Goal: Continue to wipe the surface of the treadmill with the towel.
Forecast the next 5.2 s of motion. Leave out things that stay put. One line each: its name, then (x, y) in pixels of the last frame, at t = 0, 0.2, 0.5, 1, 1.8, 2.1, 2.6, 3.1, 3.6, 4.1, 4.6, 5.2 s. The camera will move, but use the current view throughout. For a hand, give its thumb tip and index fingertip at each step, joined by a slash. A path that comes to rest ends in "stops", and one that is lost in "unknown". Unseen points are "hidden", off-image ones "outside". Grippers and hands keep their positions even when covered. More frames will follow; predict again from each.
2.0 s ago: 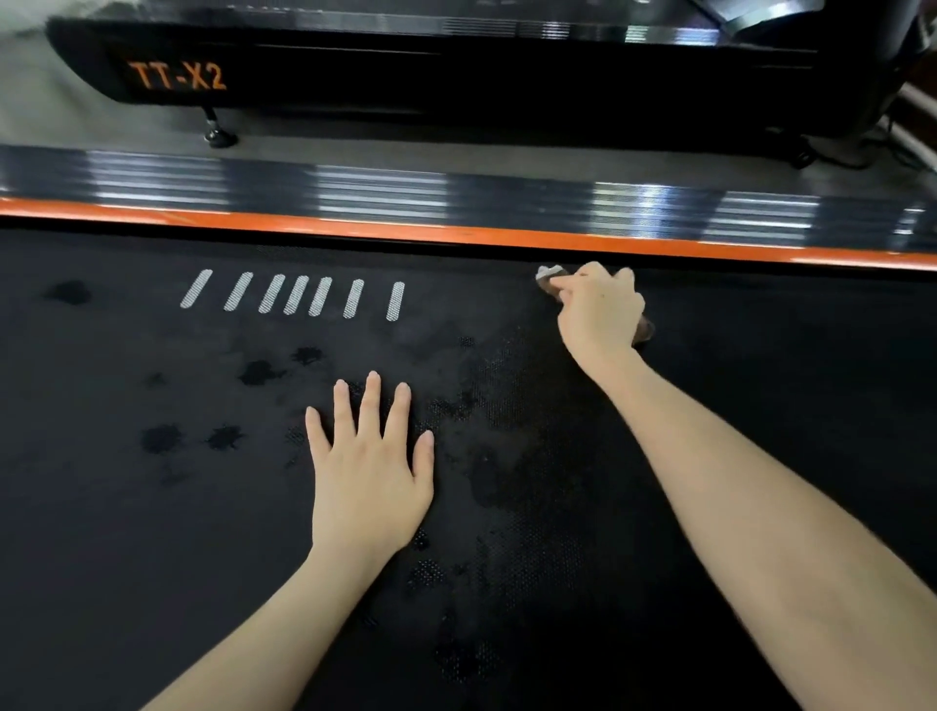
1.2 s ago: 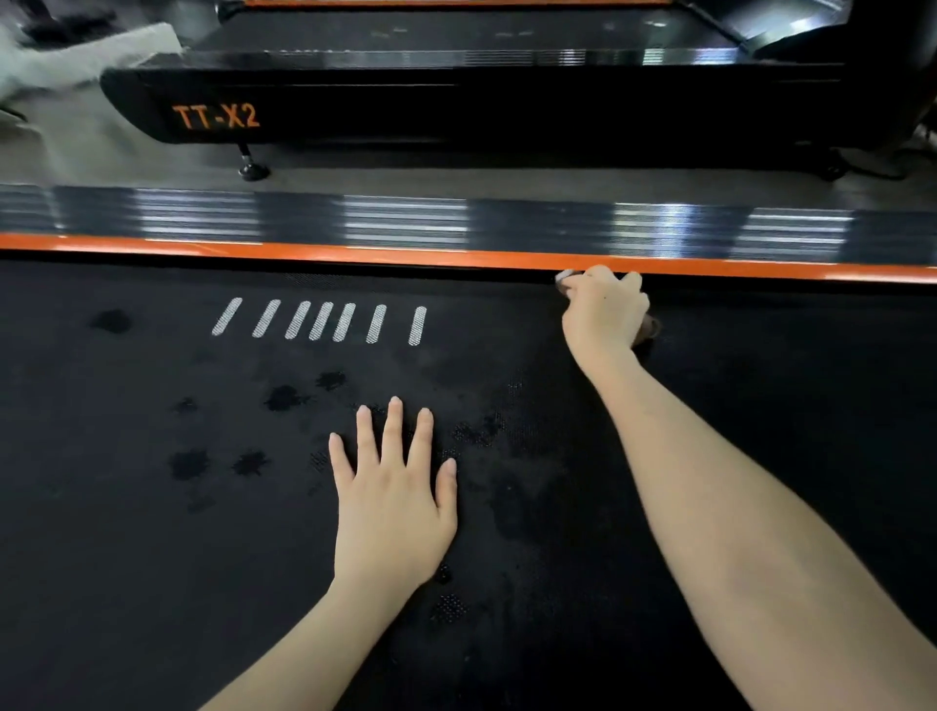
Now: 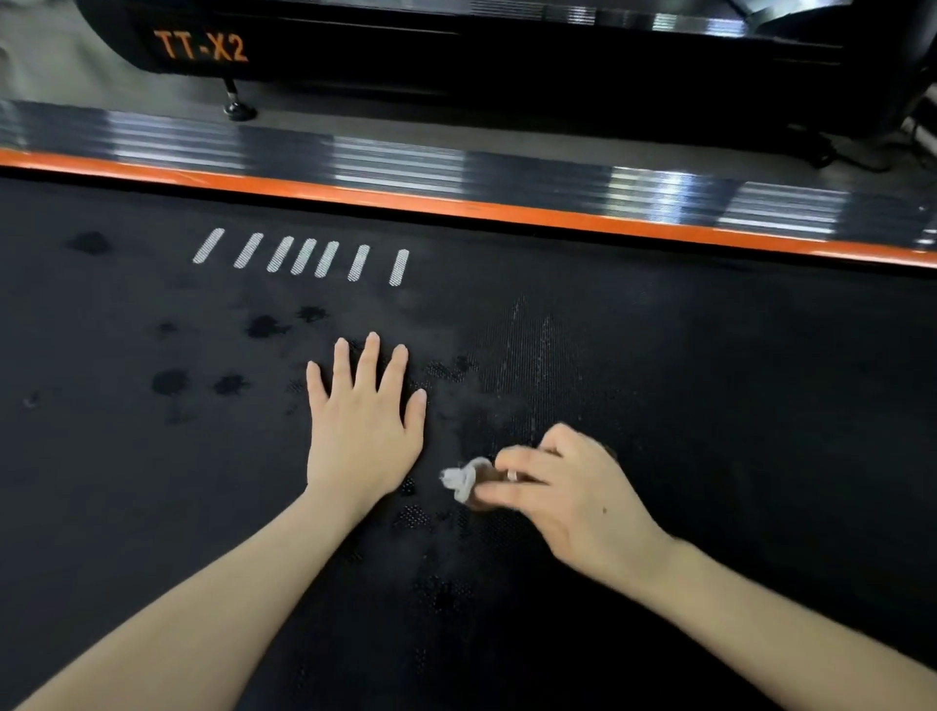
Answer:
brown towel with white trim: (505, 485) (513, 354) (495, 481) (521, 520) (490, 438) outside outside outside outside outside (358, 565) (361, 536)
left hand: (418, 389)/(394, 354) (413, 386)/(395, 346) (400, 385)/(395, 343) (395, 386)/(391, 343) (305, 502)/(321, 443) (302, 508)/(320, 448) (320, 516)/(329, 446) (317, 533)/(329, 446) (318, 537)/(330, 451) (259, 466)/(290, 419) (256, 473)/(282, 408) (278, 456)/(300, 395)
right hand: (513, 485)/(477, 487) (511, 357)/(489, 350) (494, 490)/(455, 480) (508, 529)/(470, 516) (482, 445)/(458, 439) outside outside outside outside outside/(240, 698) (330, 552)/(320, 537) (320, 537)/(324, 509)

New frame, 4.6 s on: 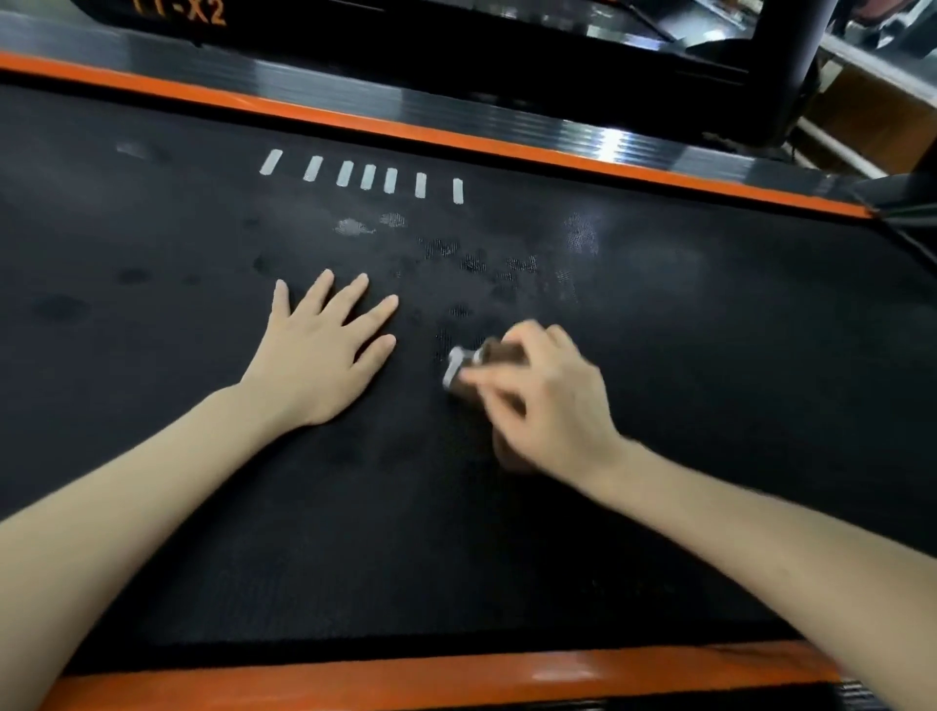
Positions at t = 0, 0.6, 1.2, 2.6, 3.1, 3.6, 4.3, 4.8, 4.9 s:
brown towel with white trim: (505, 393) (503, 371) (470, 299) (439, 230) (440, 324) (444, 275) (434, 454) (378, 496) (453, 540)
left hand: (393, 329)/(392, 289) (406, 320)/(405, 280) (407, 307)/(415, 265) (383, 261)/(392, 230) (380, 262)/(389, 229) (380, 260)/(387, 232) (305, 357)/(321, 305) (293, 348)/(315, 311) (291, 354)/(317, 311)
right hand: (481, 382)/(462, 379) (470, 372)/(458, 359) (447, 290)/(434, 280) (420, 213)/(416, 202) (406, 321)/(407, 292) (441, 244)/(428, 245) (413, 425)/(396, 408) (352, 479)/(327, 462) (422, 519)/(386, 496)

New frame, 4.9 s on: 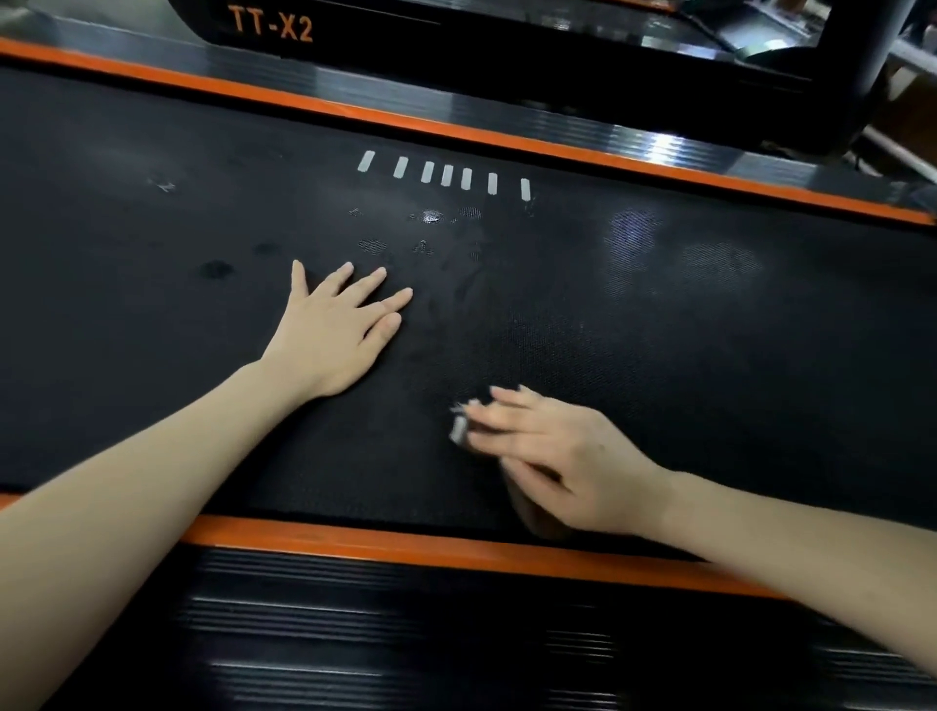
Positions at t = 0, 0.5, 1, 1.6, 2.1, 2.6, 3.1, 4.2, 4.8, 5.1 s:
brown towel with white trim: (527, 472) (456, 475) (472, 298) (461, 287) (530, 184) (504, 180) (444, 270) (444, 355) (419, 300) (392, 394)
left hand: (398, 314)/(409, 286) (389, 305)/(398, 289) (396, 311)/(402, 278) (395, 236)/(391, 217) (397, 234)/(393, 219) (392, 233)/(393, 213) (390, 241)/(391, 210) (316, 283)/(311, 247) (293, 310)/(292, 276) (289, 312)/(295, 276)
right hand: (503, 451)/(470, 434) (436, 463)/(408, 458) (467, 273)/(454, 278) (428, 304)/(440, 264) (522, 167)/(537, 179) (497, 155)/(504, 163) (432, 263)/(427, 245) (432, 348)/(426, 340) (417, 289)/(411, 284) (377, 387)/(357, 369)

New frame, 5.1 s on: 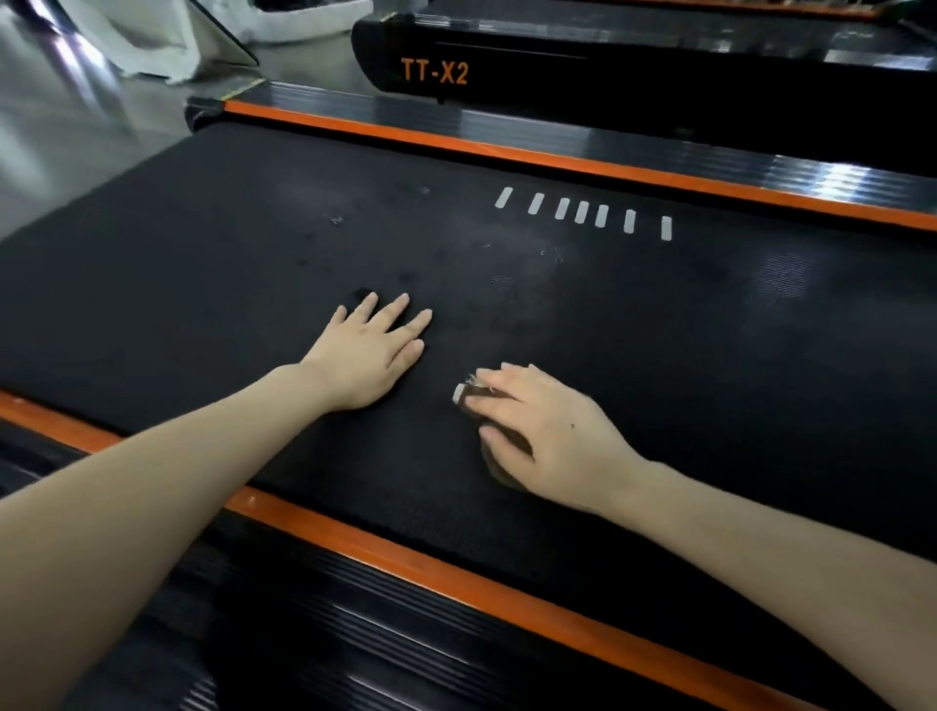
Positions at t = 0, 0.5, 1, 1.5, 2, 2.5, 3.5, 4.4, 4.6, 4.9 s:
brown towel with white trim: (502, 432) (533, 290) (516, 306) (462, 471) (492, 492) (524, 261) (562, 214) (495, 198) (487, 197) (499, 191)
left hand: (418, 339)/(427, 305) (417, 332)/(430, 304) (403, 301)/(422, 280) (415, 280)/(435, 252) (415, 282)/(439, 254) (410, 280)/(441, 258) (435, 226)/(446, 205) (433, 218)/(446, 204) (426, 215)/(447, 202) (435, 220)/(447, 203)
right hand: (489, 424)/(472, 402) (520, 282)/(520, 275) (509, 289)/(505, 277) (434, 480)/(412, 449) (482, 480)/(461, 467) (521, 239)/(517, 235) (563, 193)/(560, 204) (455, 180)/(481, 171) (465, 205)/(481, 176) (478, 186)/(490, 168)

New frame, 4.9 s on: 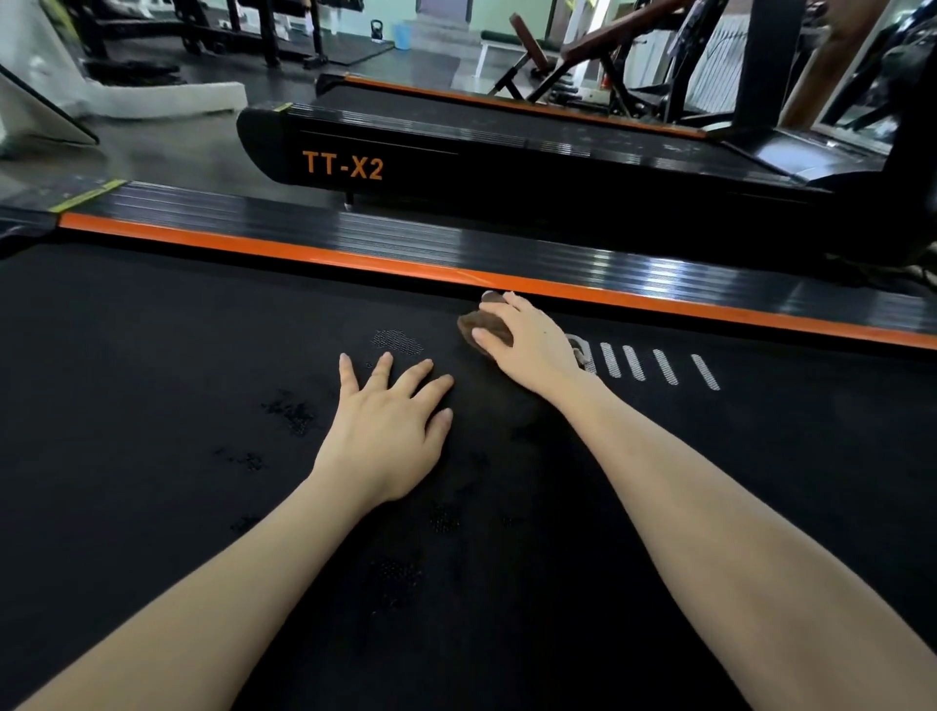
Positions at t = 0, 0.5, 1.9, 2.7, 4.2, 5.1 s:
brown towel with white trim: (501, 331) (537, 519) outside (436, 459) outside outside
left hand: (451, 398)/(452, 363) (445, 406)/(446, 366) (246, 625)/(269, 515) (234, 616)/(262, 494) (254, 589)/(260, 508) (250, 593)/(259, 511)
right hand: (477, 329)/(482, 302) (511, 531)/(494, 477) outside (401, 459)/(416, 416) outside outside

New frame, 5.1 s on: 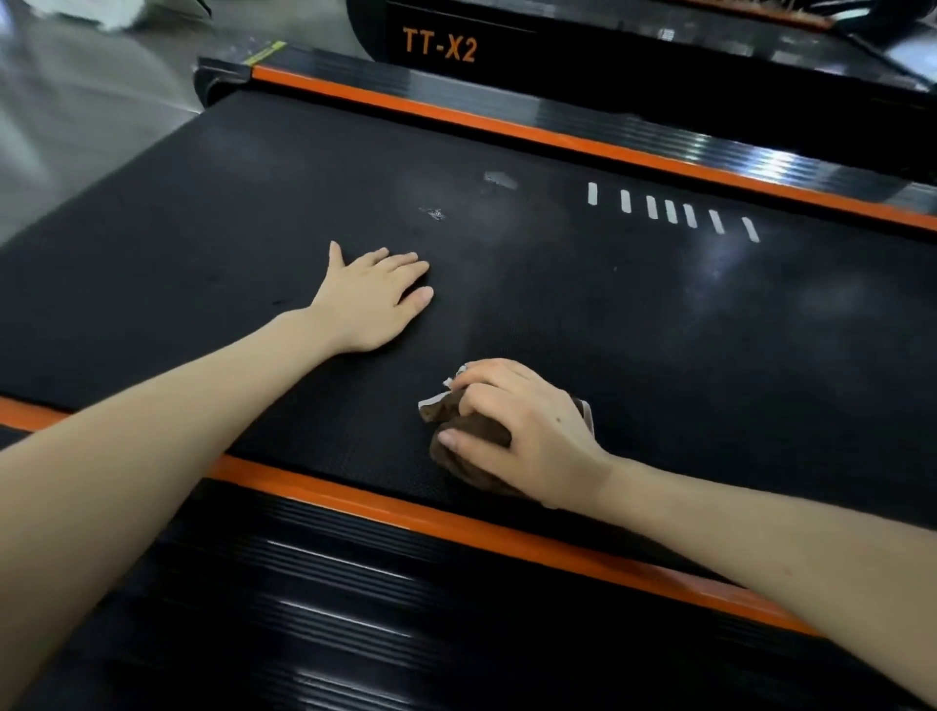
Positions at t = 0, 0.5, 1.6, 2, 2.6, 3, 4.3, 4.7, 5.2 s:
brown towel with white trim: (483, 432) (506, 308) (536, 247) (449, 239) (595, 191) (493, 173) (481, 198) (424, 283) (437, 207)
left hand: (429, 288)/(423, 259) (419, 258)/(409, 232) (396, 212)/(399, 189) (395, 207)/(399, 185) (398, 206)/(403, 180) (389, 198)/(404, 181) (397, 211)/(403, 185) (394, 208)/(401, 183) (383, 198)/(391, 160)
right hand: (445, 427)/(468, 422) (472, 333)/(478, 297) (518, 233)/(519, 220) (424, 238)/(424, 223) (583, 176)/(597, 176) (478, 159)/(485, 152) (461, 193)/(464, 176) (404, 290)/(405, 271) (414, 200)/(421, 188)

